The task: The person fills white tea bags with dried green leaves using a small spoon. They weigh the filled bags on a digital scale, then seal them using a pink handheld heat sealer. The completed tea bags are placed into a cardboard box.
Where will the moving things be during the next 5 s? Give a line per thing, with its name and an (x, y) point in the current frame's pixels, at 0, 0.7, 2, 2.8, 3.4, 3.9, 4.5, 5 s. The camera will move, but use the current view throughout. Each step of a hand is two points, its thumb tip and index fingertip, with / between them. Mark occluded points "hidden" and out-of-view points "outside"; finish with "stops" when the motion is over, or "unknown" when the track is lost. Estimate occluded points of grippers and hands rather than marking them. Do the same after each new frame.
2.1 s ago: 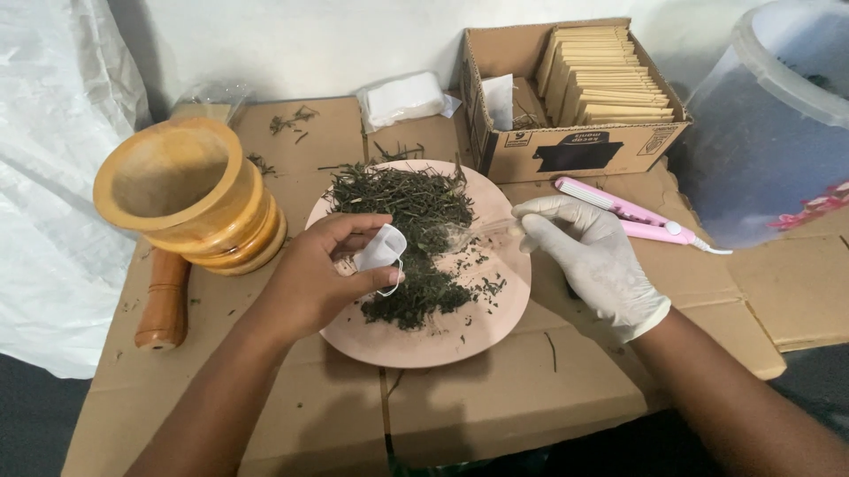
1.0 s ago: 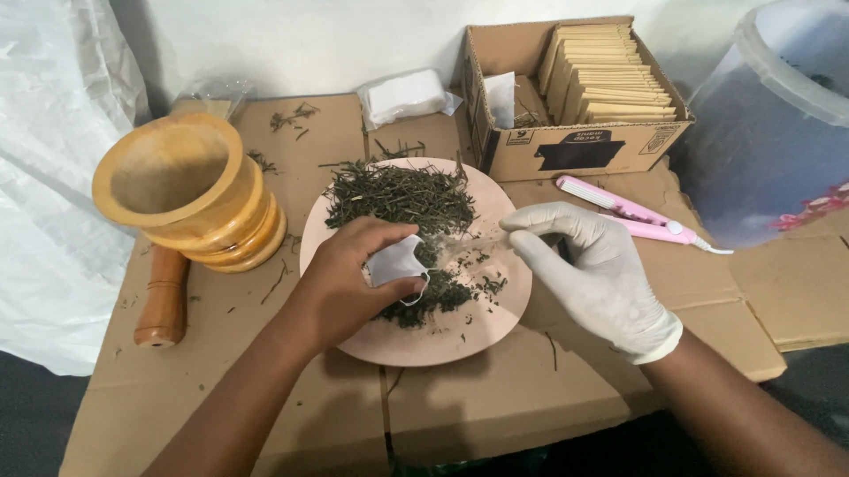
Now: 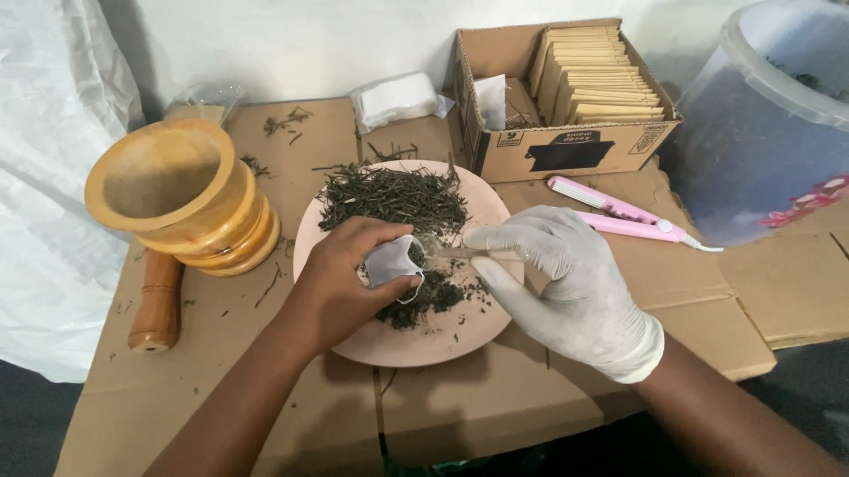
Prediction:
small clear plastic spoon: (458, 252) (458, 247) (455, 251) (469, 234) (470, 234) (472, 227) (467, 242) (460, 258)
left hand: (415, 279)/(413, 230) (407, 272)/(406, 228) (412, 289)/(410, 247) (399, 280)/(395, 224) (398, 276)/(393, 224) (401, 281)/(395, 226) (413, 280)/(412, 229) (413, 281)/(414, 231)
right hand: (478, 259)/(472, 244) (488, 259)/(480, 240) (482, 239)/(472, 236) (503, 217)/(491, 213) (508, 217)/(498, 211) (525, 204)/(511, 198) (502, 241)/(493, 229) (494, 271)/(482, 259)

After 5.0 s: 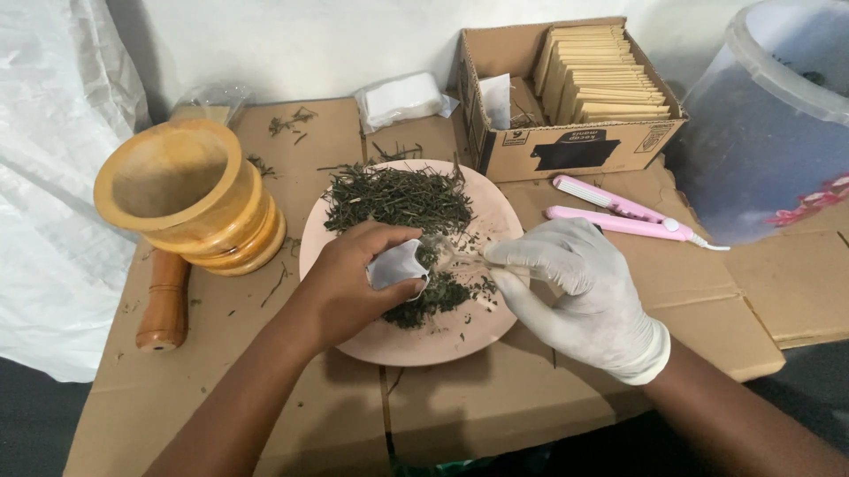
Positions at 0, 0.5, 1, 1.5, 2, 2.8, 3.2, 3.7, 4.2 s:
white tea bag with string: (395, 266) (393, 265) (394, 263) (395, 262) (394, 261) (379, 257) (374, 246) (396, 233) (442, 222)
small clear plastic spoon: (466, 258) (464, 259) (464, 261) (463, 261) (463, 258) (464, 260) (449, 257) (433, 272) (433, 272)
left hand: (418, 281)/(419, 232) (417, 279)/(418, 229) (417, 278)/(419, 230) (416, 276)/(415, 226) (416, 275)/(415, 224) (398, 263)/(378, 225) (369, 226)/(355, 199) (390, 211)/(373, 178) (438, 251)/(421, 212)
right hand: (499, 271)/(488, 258) (497, 270)/(491, 259) (495, 276)/(494, 259) (495, 281)/(489, 262) (498, 281)/(494, 267) (492, 240)/(492, 211) (481, 244)/(475, 234) (441, 264)/(439, 229) (450, 241)/(447, 244)

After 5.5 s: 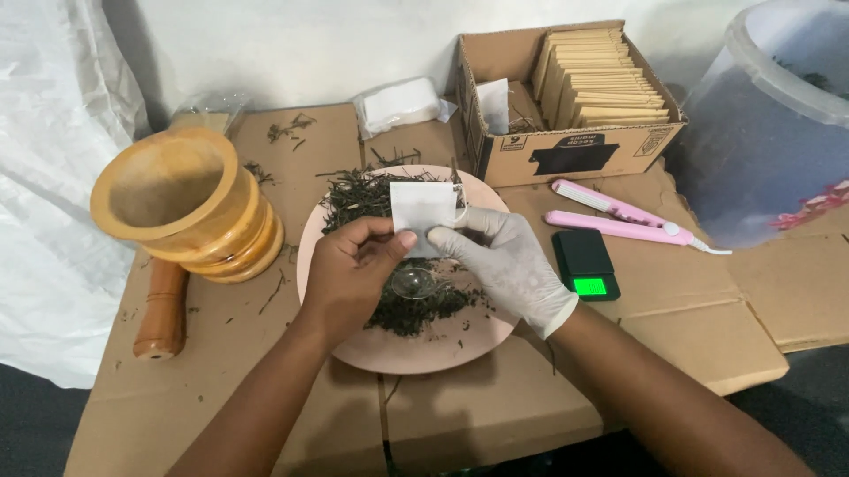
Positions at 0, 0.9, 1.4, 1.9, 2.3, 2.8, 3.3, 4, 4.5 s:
white tea bag with string: (424, 219) (419, 227) (421, 229) (427, 225) (423, 219) (423, 213) (431, 227) (421, 231) (417, 240)
left hand: (410, 235)/(407, 235) (408, 238)/(399, 233) (421, 241)/(412, 221) (413, 239)/(399, 209) (413, 244)/(396, 203) (418, 249)/(392, 204) (423, 244)/(423, 241) (419, 239)/(420, 239) (405, 232)/(409, 233)
right hand: (424, 236)/(424, 229) (430, 232)/(428, 230) (423, 234)/(423, 237) (407, 251)/(413, 253) (415, 251)/(419, 251) (419, 251)/(422, 248) (417, 240)/(416, 227) (428, 236)/(431, 227) (428, 233)/(425, 217)

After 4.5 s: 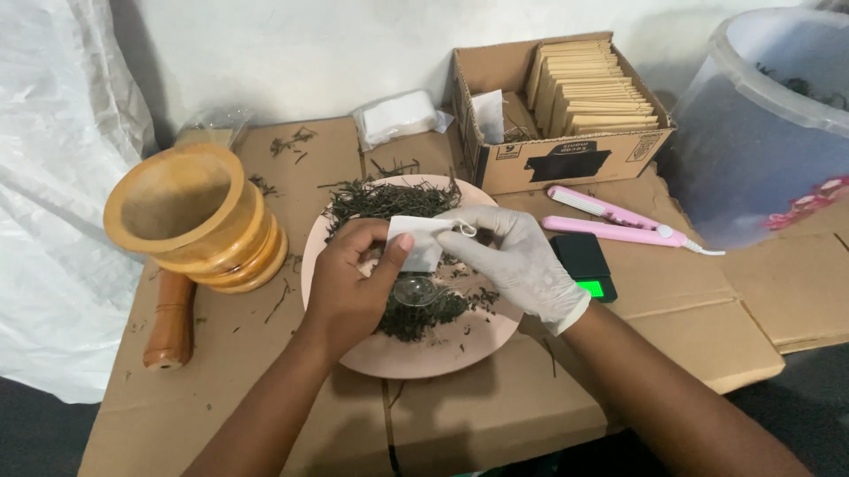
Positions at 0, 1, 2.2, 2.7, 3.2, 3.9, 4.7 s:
white tea bag with string: (418, 242) (431, 191) (576, 220) (591, 238) (578, 248) stops
left hand: (406, 235)/(409, 236) (418, 210)/(419, 179) (595, 237)/(569, 205) (554, 254)/(572, 248) (539, 256)/(564, 255) (546, 255)/(569, 227) (546, 256)/(571, 226)
right hand: (428, 236)/(425, 220) (460, 225)/(445, 197) (604, 232)/(576, 191) (609, 233)/(592, 221) (602, 251)/(588, 234) (601, 230)/(588, 211) (594, 235)/(582, 215)

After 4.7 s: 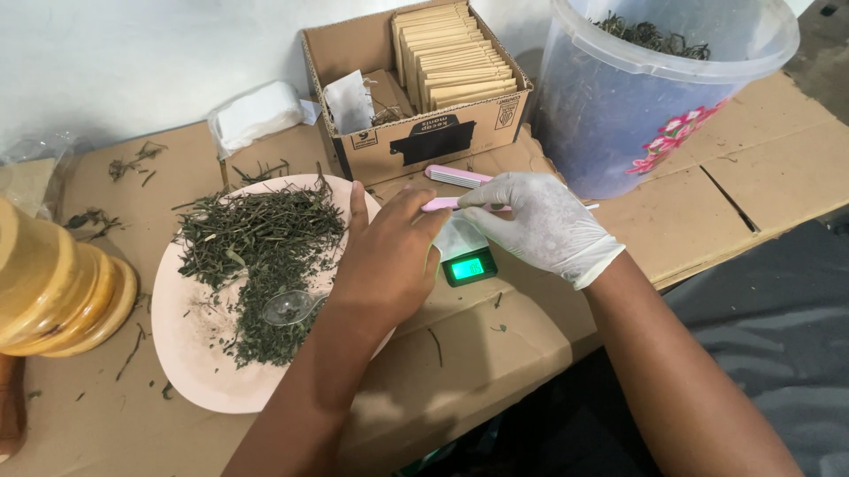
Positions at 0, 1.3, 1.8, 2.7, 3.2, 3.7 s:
white tea bag with string: (458, 236) (367, 193) (254, 225) (286, 262) (288, 249) (285, 275)
left hand: (425, 247)/(447, 212) (349, 190)/(319, 143) (234, 220)/(225, 191) (272, 276)/(271, 251) (276, 281)/(278, 249) (301, 306)/(283, 228)
right hand: (465, 218)/(453, 199) (386, 207)/(382, 189) (307, 228)/(296, 207) (272, 258)/(285, 251) (286, 267)/(292, 255) (283, 275)/(282, 271)

